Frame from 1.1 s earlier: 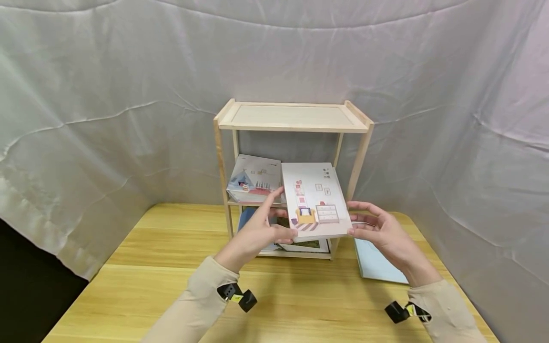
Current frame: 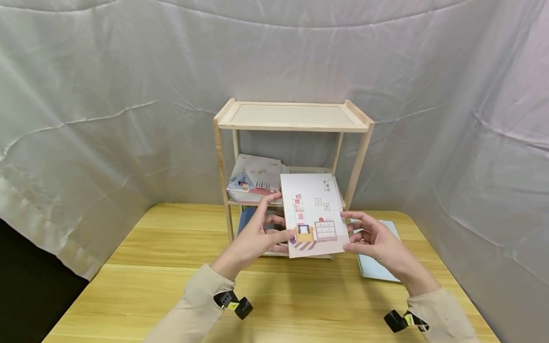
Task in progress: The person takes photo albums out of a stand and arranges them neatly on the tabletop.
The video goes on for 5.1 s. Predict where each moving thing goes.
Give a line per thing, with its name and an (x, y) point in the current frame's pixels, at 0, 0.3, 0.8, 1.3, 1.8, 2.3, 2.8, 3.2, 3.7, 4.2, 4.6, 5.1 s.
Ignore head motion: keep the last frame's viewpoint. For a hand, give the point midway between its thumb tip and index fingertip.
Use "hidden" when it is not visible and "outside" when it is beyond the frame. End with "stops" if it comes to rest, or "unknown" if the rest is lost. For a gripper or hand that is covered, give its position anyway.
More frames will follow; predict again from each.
pink album stack with armchair and dresser cover: (313, 213) (313, 217) (313, 222) (314, 229) (319, 235) (321, 240) (322, 245) (323, 251) (324, 255) (334, 263) (341, 271) (349, 284)
left hand: (289, 211) (288, 214) (288, 220) (290, 225) (295, 232) (296, 236) (297, 242) (298, 247) (300, 251) (310, 259) (318, 268) (324, 280)
right hand: (343, 230) (342, 229) (342, 230) (343, 233) (347, 238) (348, 243) (351, 245) (351, 250) (353, 254) (362, 263) (369, 273) (376, 286)

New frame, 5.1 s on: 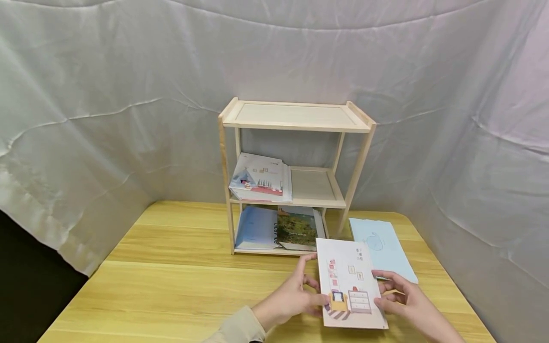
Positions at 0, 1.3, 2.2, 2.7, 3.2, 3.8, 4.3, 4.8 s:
pink album stack with armchair and dresser cover: (349, 282) (360, 305) (366, 306) (368, 309) (371, 311) (376, 308) (374, 309) (371, 308)
left hand: (325, 278) (338, 297) (346, 301) (351, 305) (354, 304) (355, 299) stops
right hand: (375, 284) (385, 309) (391, 312) (394, 314) (399, 315) (402, 311) (399, 311) (392, 312)

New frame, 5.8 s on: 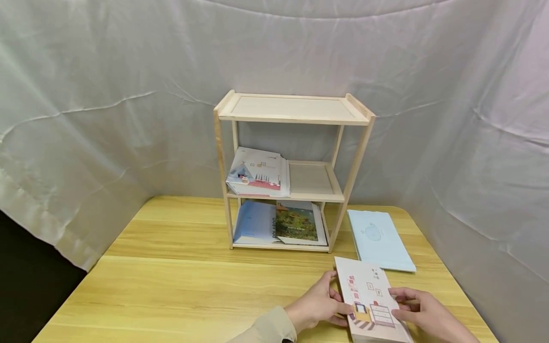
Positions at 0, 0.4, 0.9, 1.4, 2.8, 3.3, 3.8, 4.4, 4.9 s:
left hand: (349, 290) (349, 290) (342, 291) (316, 287) (262, 243) (247, 221) (239, 206) (234, 197) (235, 195)
right hand: (389, 300) (390, 300) (393, 297) (393, 296) (366, 263) (339, 235) (321, 207) (308, 191) (300, 184)

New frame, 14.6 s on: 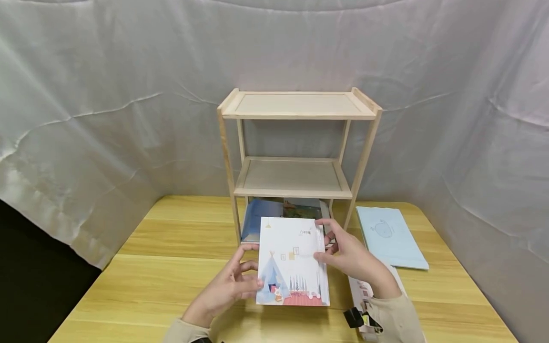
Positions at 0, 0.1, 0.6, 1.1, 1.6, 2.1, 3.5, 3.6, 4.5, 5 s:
white album stack with blue tent cover: (293, 260) (293, 263) (297, 269) (298, 274) (301, 277) (302, 280) (300, 282) stops
left hand: (264, 265) (265, 267) (269, 274) (272, 277) (275, 280) (276, 282) (278, 286) stops
right hand: (315, 237) (315, 239) (318, 247) (319, 251) (320, 255) (320, 258) (315, 263) (314, 263) (314, 264) (312, 268)

